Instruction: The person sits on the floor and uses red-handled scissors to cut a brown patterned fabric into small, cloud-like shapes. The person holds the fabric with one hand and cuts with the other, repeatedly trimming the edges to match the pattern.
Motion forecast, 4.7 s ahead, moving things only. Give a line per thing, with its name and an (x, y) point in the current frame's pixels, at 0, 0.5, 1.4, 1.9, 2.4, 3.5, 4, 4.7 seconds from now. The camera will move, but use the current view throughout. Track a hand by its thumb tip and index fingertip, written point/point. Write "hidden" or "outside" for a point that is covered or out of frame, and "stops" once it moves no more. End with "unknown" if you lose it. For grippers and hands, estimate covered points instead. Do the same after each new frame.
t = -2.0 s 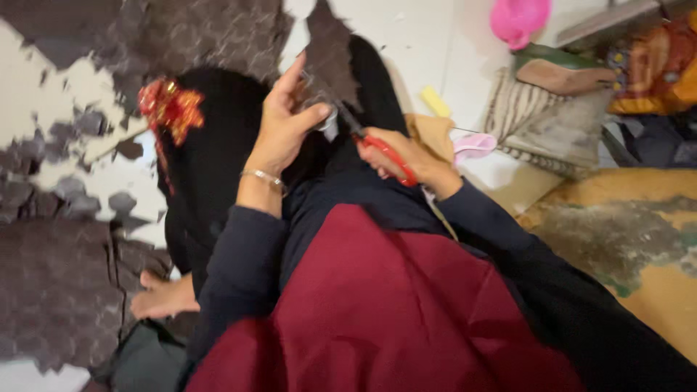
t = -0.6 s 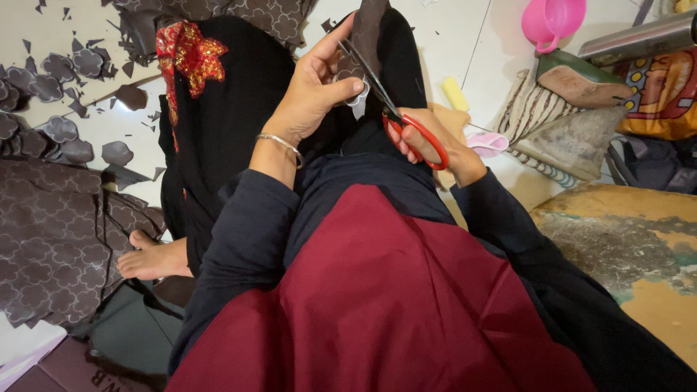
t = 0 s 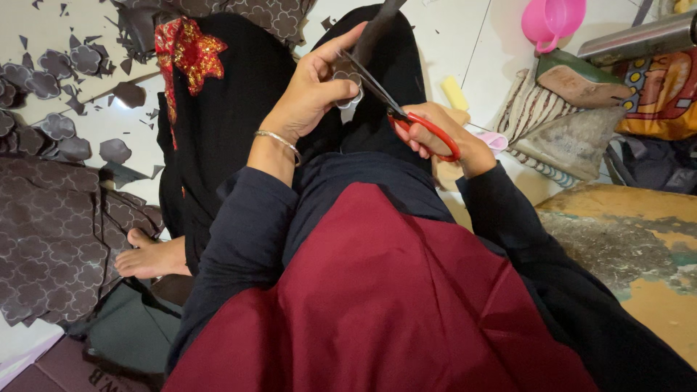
red-handled scissors: (405, 115) (383, 99) (413, 129) (468, 155) (437, 153) (429, 152) (428, 143) (430, 144)
brown flower-patterned fabric piece: (365, 49) (355, 25) (353, 21) (324, 37) (391, 46) (390, 49) (432, 49) (426, 33)
left hand: (355, 90)/(364, 27) (355, 59)/(342, 15) (331, 45)/(313, 4) (317, 65)/(298, 10) (312, 82)/(321, 13) (341, 63)/(337, 45) (367, 46)/(370, 31) (381, 58)/(380, 45)
right hand: (416, 129)/(414, 140) (376, 114)/(382, 122) (431, 147)/(395, 151) (550, 181)/(426, 174) (493, 184)/(419, 186) (457, 168)/(415, 179) (460, 160)/(402, 173) (466, 168)/(398, 165)

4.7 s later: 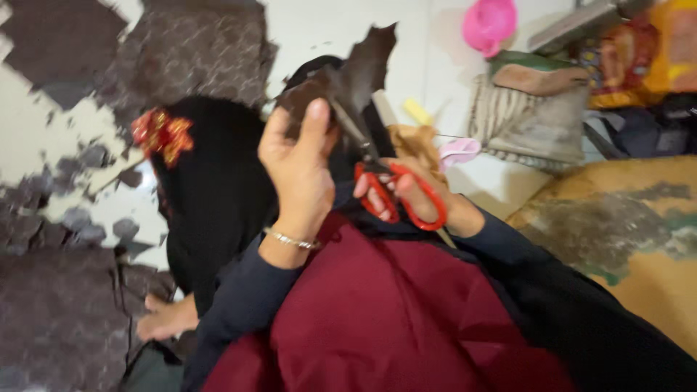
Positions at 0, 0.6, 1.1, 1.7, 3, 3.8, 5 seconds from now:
brown flower-patterned fabric piece: (348, 78) (337, 89) (338, 88) (342, 87) (321, 86) (309, 77) (307, 86)
left hand: (315, 107)/(314, 96) (312, 110)/(311, 106) (312, 117)/(310, 104) (314, 119)/(311, 104) (314, 121)/(314, 109) (305, 116)/(304, 104) (301, 111)/(299, 99)
right hand: (408, 185)/(361, 192) (406, 192)/(367, 192) (397, 201)/(367, 191) (392, 204)/(372, 189) (416, 197)/(395, 175) (410, 199)/(381, 189) (413, 193)/(373, 202)

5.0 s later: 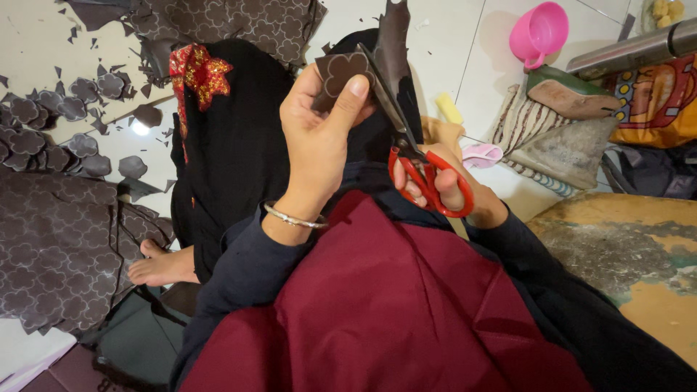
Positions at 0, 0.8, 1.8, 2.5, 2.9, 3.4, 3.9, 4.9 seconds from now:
red-handled scissors: (409, 149) (412, 147) (419, 153) (414, 150) (439, 124) (459, 101) (404, 132) (404, 134)
brown flower-patterned fabric piece: (386, 52) (396, 52) (370, 88) (352, 75) (293, 102) stops
small brown flower-shaped cutout: hidden hidden hidden (354, 102) (365, 109) (382, 107) (356, 89) (357, 89)
left hand: (360, 81)/(357, 68) (353, 83)/(354, 68) (373, 114)/(377, 105) (367, 117)/(374, 111) (380, 115)/(370, 105) (392, 119)/(385, 111) (370, 93)/(355, 94) (373, 97)/(357, 94)
right hand: (458, 182)/(404, 187) (450, 170)/(387, 178) (469, 169)/(392, 185) (469, 166)/(419, 193) (444, 159)/(398, 143) (419, 121)/(414, 123) (424, 171)/(381, 153) (444, 165)/(404, 168)

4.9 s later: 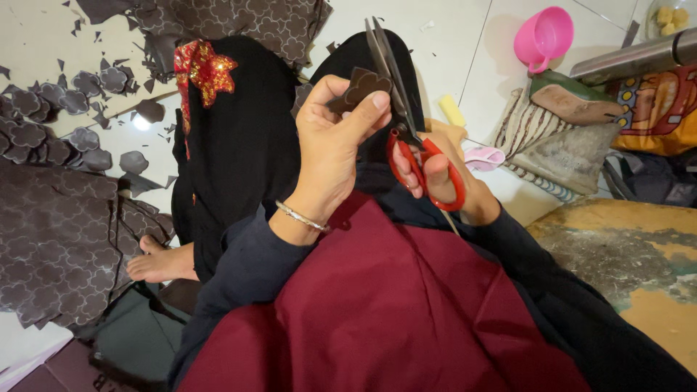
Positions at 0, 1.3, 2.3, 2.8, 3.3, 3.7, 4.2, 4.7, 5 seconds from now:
red-handled scissors: (408, 135) (413, 144) (419, 152) stops
small brown flower-shaped cutout: (364, 89) (365, 98) (360, 105) (365, 104) stops
left hand: (379, 98)/(363, 95) (378, 106)/(372, 110) (374, 117)/(366, 122) (378, 114)/(368, 122) (379, 117)/(369, 123) stops
right hand: (449, 167)/(407, 169) (450, 181)/(397, 169) (457, 180)/(426, 179) (464, 184)/(403, 179) (458, 182)/(412, 183) (460, 179)/(417, 183) (438, 175)/(418, 183) (447, 179)/(423, 184) (449, 180)/(421, 184)

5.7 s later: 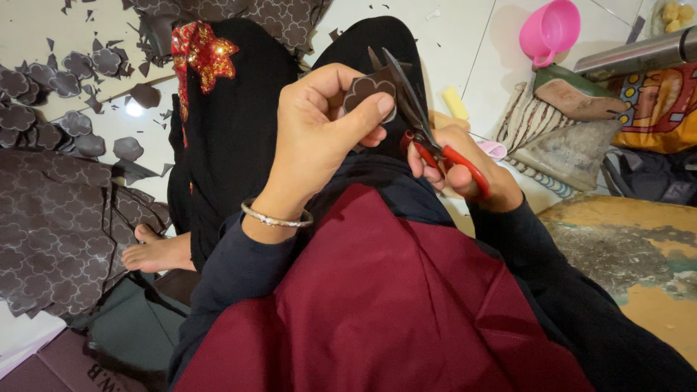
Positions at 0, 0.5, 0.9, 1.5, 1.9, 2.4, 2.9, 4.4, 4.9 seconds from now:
red-handled scissors: (428, 142) (430, 142) (428, 142) (429, 142) (423, 137) (421, 133) (416, 133) (411, 132) (432, 108)
small brown flower-shaped cutout: (370, 94) (366, 91) (371, 99) (365, 92) (369, 88) (364, 71) (362, 76) (373, 76) (369, 72)
left hand: (386, 98)/(376, 101) (380, 93)/(374, 98) (388, 103)/(378, 108) (385, 91)/(375, 96) (384, 93)/(376, 100) (376, 77)/(371, 86) (377, 85)/(369, 91) (389, 81)/(372, 96) (384, 82)/(376, 83)
right hand: (473, 172)/(427, 173) (460, 170)/(434, 169) (459, 173)/(426, 171) (443, 169)/(430, 171) (461, 172)/(420, 168) (434, 159)/(424, 169) (451, 170)/(417, 169) (421, 157)/(408, 172) (467, 149)/(408, 147)

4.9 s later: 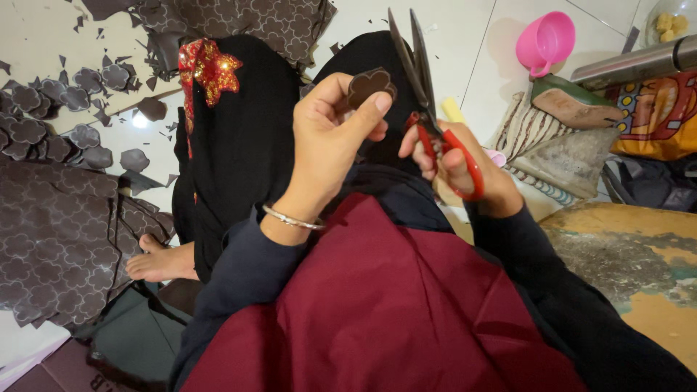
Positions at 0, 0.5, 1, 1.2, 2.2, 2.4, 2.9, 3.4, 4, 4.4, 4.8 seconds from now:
red-handled scissors: (431, 122) (433, 131) (434, 131) (431, 127) (408, 123) (412, 119) (419, 101) (459, 91) (479, 95) (407, 127) (377, 144)
brown flower-patterned fabric piece: (345, 155) (345, 155) (345, 155) (345, 155) (345, 155) (345, 155) (338, 67) (367, 79) (350, 115) (282, 97) (272, 103)
small brown flower-shaped cutout: (370, 88) (365, 105) (365, 104) (362, 98) hidden hidden hidden hidden hidden hidden hidden
left hand: (384, 98)/(376, 98) (379, 117)/(374, 120) (374, 118)/(370, 120) (369, 110)/(368, 108) (212, 42)/(177, 12) (332, 113)/(269, 57) (310, 86)/(301, 83) (334, 103)/(323, 85) (392, 193)/(400, 159) (351, 121)/(360, 109) (342, 114)/(354, 138)
right hand: (465, 162)/(409, 158) (469, 171)/(432, 159) (439, 156)/(438, 166) (460, 150)/(434, 164) (398, 143)/(417, 137) (400, 137)/(422, 137) (402, 117)/(397, 124) (424, 122)/(424, 96) (433, 128)/(422, 105) (403, 158)/(378, 127) (386, 176)/(356, 161)

